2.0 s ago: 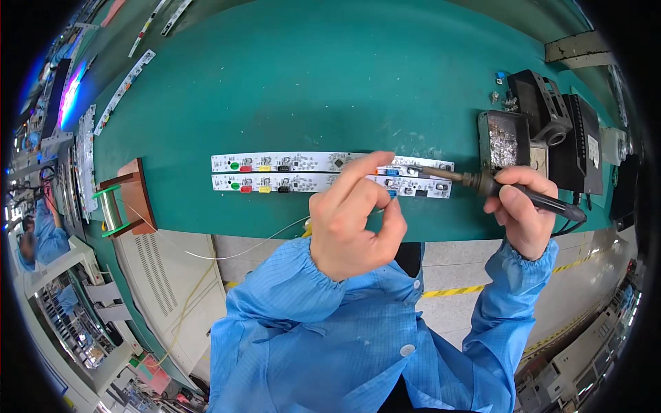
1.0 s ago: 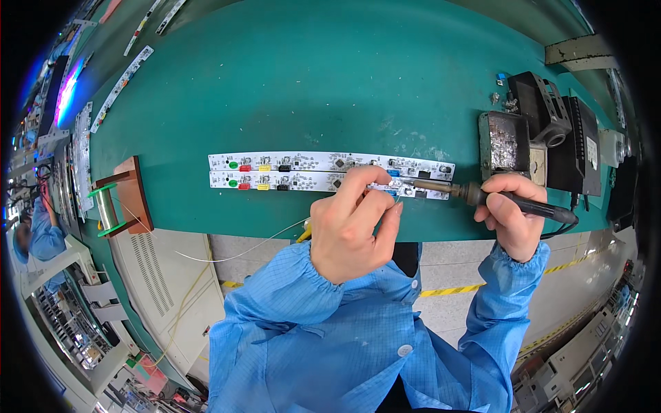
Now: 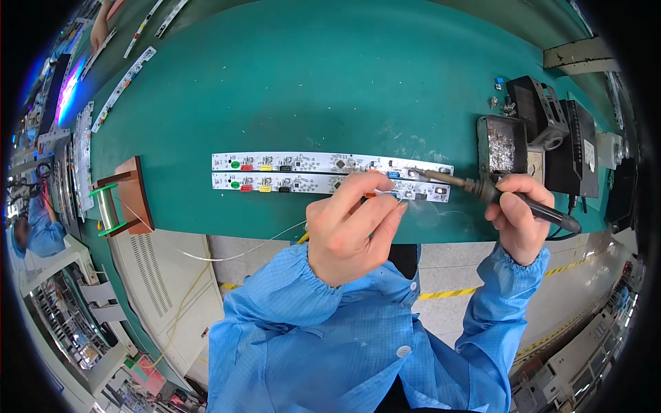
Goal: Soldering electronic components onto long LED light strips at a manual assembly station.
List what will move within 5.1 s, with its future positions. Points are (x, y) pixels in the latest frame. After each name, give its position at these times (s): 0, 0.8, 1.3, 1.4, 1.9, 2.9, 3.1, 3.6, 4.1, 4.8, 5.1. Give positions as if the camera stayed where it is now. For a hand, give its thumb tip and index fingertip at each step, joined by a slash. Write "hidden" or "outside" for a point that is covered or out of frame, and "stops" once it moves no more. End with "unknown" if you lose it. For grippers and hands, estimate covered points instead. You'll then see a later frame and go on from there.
soldering iron: (498, 194) (492, 188) (493, 189) (493, 189) (494, 189) (498, 226) (472, 199) (465, 191) (471, 193) (484, 207) (489, 201)
solder wire: (240, 254) (239, 251) (239, 250) (239, 250) (239, 248) (241, 293) stops
white LED strip: (330, 184) (327, 183) (327, 183) (327, 183) (327, 183) (327, 183) (327, 183) (329, 179) (331, 179) (340, 202) (343, 202)
left hand: (390, 206)/(388, 205) (392, 184)/(393, 184) (392, 185)/(394, 184) (393, 184)/(394, 183) (394, 186)/(395, 186) (215, 201)/(217, 201) (201, 170)/(196, 158) (220, 160)/(221, 162) (219, 162)/(220, 157) (214, 213)/(209, 197) (216, 221)/(209, 206)
right hand: (504, 197)/(497, 184) (493, 188)/(486, 176) (493, 188)/(486, 176) (493, 188)/(485, 176) (493, 188)/(484, 177) (485, 226)/(500, 204) (458, 197)/(475, 174) (445, 191)/(467, 167) (445, 191)/(474, 166) (452, 208)/(486, 201) (459, 204)/(493, 197)

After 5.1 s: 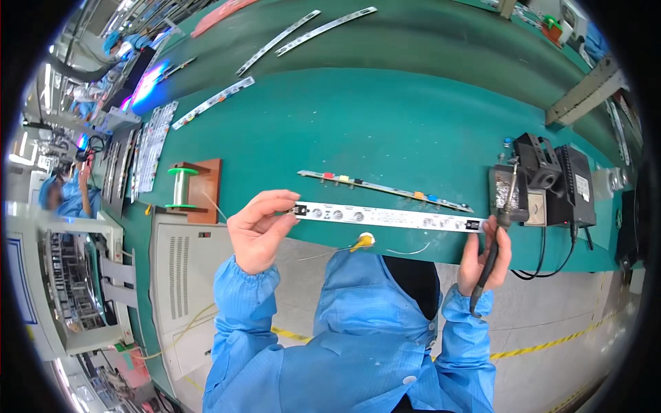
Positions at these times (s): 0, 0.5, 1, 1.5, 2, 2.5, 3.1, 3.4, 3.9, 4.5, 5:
soldering iron: (498, 232) (496, 236) (496, 237) (486, 231) (475, 223) (478, 227) (483, 230) (486, 230) (488, 238) stops
white LED strip: (390, 218) (379, 217) (378, 108) (325, 38) stops
white LED strip: (387, 189) (387, 189) (387, 189) (387, 189) (389, 191) (394, 200) (380, 204) (375, 216) (374, 218) (396, 217) (381, 217)
left hand: (291, 219)/(291, 203) (285, 225)/(285, 206) (271, 104)/(277, 104) (305, 83)/(301, 73) (315, 186)/(316, 169) (305, 191)/(308, 182) (305, 211)/(306, 192) (301, 222)/(299, 205) (290, 213)/(289, 188) (286, 210)/(291, 190) (291, 218)/(291, 195)
right hand: (475, 238)/(500, 227) (476, 235)/(500, 224) (474, 239)/(499, 226) (470, 234)/(489, 215) (468, 222)/(480, 203) (468, 225)/(479, 209) (470, 226)/(485, 208) (471, 225)/(488, 206) (469, 237)/(491, 217) (471, 239)/(487, 229) (476, 240)/(491, 226)

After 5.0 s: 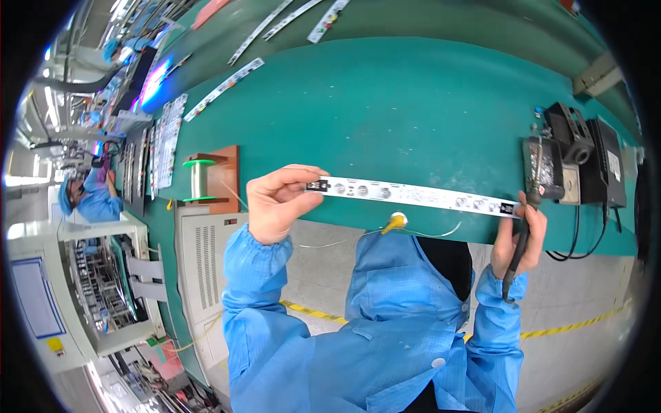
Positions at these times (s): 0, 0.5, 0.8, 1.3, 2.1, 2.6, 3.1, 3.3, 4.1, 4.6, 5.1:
soldering iron: (528, 215) (528, 214) (527, 214) (523, 214) (528, 215) (540, 212) (516, 208) (517, 204) (543, 222) (540, 217) (539, 216)
solder wire: (325, 245) (325, 245) (325, 245) (325, 245) (325, 245) (325, 245) (325, 245) (309, 232) (341, 235) (335, 242) (333, 243)
white LED strip: (415, 194) (419, 179) outside outside outside outside outside outside hidden hidden hidden
white LED strip: (222, 88) (222, 88) (222, 88) (222, 88) (227, 92) (398, 168) (418, 188) (416, 187) (422, 190) stops
left hand: (318, 199)/(315, 175) (307, 150)/(313, 149) (317, 29)/(326, 32) (322, 49)/(316, 48) (226, 95)/(227, 88) (376, 164)/(409, 146) (421, 241)/(429, 228) (420, 251)/(427, 245) (461, 235)/(459, 235) (461, 227)/(456, 227) (462, 227)/(456, 228)
right hand: (511, 218)/(528, 203) (507, 215)/(533, 203) (506, 217)/(531, 202) (507, 216)/(528, 200) (512, 211)/(532, 195) (517, 216)/(544, 201) (503, 205)/(518, 187) (502, 206)/(519, 187) (552, 230)/(543, 216) (541, 215)/(534, 208) (542, 209)/(532, 207)

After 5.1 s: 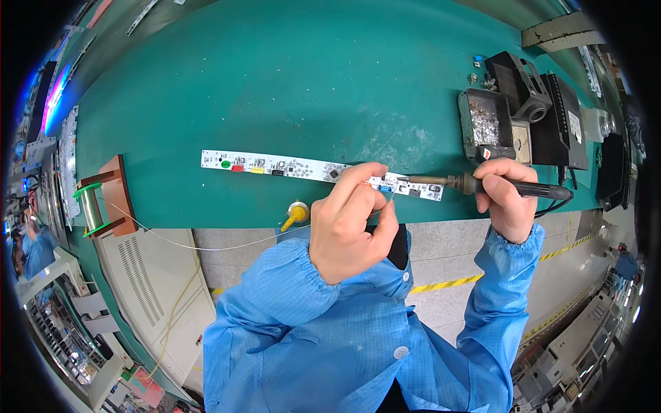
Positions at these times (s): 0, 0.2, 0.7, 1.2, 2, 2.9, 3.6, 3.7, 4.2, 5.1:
soldering iron: (485, 186) (485, 185) (486, 186) (488, 201) (405, 271) (391, 264) (394, 265) (399, 268) (480, 213) (479, 198)
solder wire: (236, 247) (235, 247) (235, 245) (237, 239) (193, 255) (193, 259) (191, 259) (191, 258) (191, 260) (285, 233)
left hand: (385, 206)/(376, 211) (387, 205)/(378, 209) (385, 207)/(377, 210) (392, 211)/(385, 213) (326, 205)/(315, 210) (331, 198)/(323, 204) (330, 200)/(322, 203) (331, 201)/(322, 204) (327, 205)/(317, 210) (204, 180)/(202, 171)
right hand: (489, 179)/(476, 174) (489, 178)/(475, 173) (490, 179)/(477, 173) (477, 219)/(499, 188) (401, 270)/(400, 263) (384, 258)/(385, 245) (386, 259)/(386, 246) (391, 261)/(393, 248) (470, 221)/(488, 198) (460, 197)/(478, 180)

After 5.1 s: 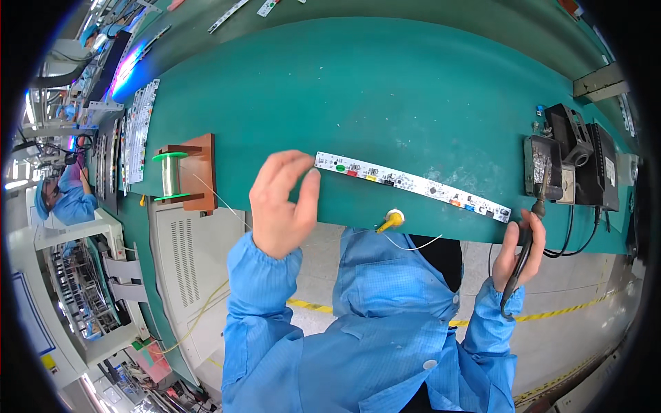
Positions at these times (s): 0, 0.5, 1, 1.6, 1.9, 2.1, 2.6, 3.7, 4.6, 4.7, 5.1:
soldering iron: (531, 229) (532, 231) (531, 231) (529, 229) (531, 231) (530, 231) (537, 217) (533, 210) (522, 216) (520, 216) (517, 213)
white LED strip: (415, 184) (419, 191) (423, 201) (418, 204) (420, 204) (418, 209) (429, 202) outside stops
left hand: (314, 174)/(313, 165) (291, 168)/(295, 158) (283, 181)/(286, 163) (276, 181)/(274, 164) (274, 180)/(273, 163) (279, 187)/(281, 170) (316, 204)/(320, 181) (364, 14)/(357, 7) (153, 142)/(140, 140) (152, 141)/(141, 138) (153, 137)/(139, 138)
right hand: (516, 227)/(532, 213) (506, 226)/(532, 219) (497, 234)/(530, 227) (496, 243)/(528, 225) (497, 244)/(530, 230) (503, 240)/(531, 227) (521, 222)/(538, 205) (516, 209)/(532, 193) (506, 202)/(521, 195) stops

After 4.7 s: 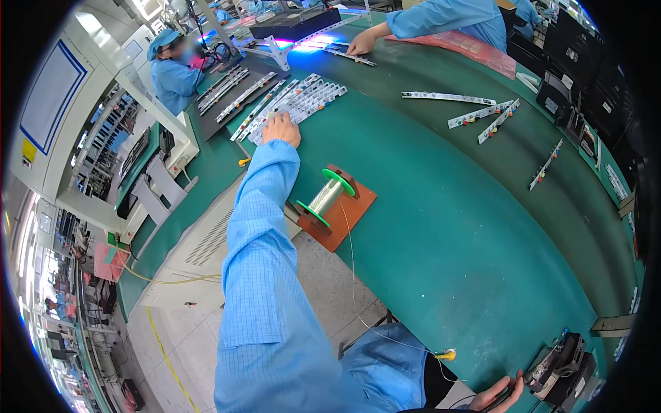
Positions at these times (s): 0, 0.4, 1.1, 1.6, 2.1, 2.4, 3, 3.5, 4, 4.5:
soldering iron: (511, 388) (511, 386) (506, 394) (515, 393) (518, 391) (516, 391) (527, 359) stops
white LED strip: hidden hidden (321, 106) (467, 268) (481, 289) (487, 279) (492, 280) stops
white LED strip: hidden hidden (321, 108) (468, 274) (480, 305) (479, 305) (482, 307) (476, 300) (482, 293) (484, 290)
white LED strip: hidden hidden hidden (478, 287) (489, 318) stops
white LED strip: hidden hidden hidden (455, 283) (456, 316) stops
left hand: (293, 126)/(284, 112) (297, 124)/(284, 111) (304, 129)/(295, 119) (437, 268)/(463, 255) (482, 297)/(487, 288) (493, 283)/(494, 279) (460, 254)/(452, 252) (425, 251)/(424, 246) (430, 246)/(437, 239) (429, 249)/(436, 235)
right hand: (509, 377)/(520, 377) (510, 375)/(521, 375) (506, 383)/(519, 379) (502, 386)/(521, 385) (502, 386)/(523, 386) (501, 386)/(522, 386) (517, 352)/(540, 343) (516, 348)/(536, 339) stops

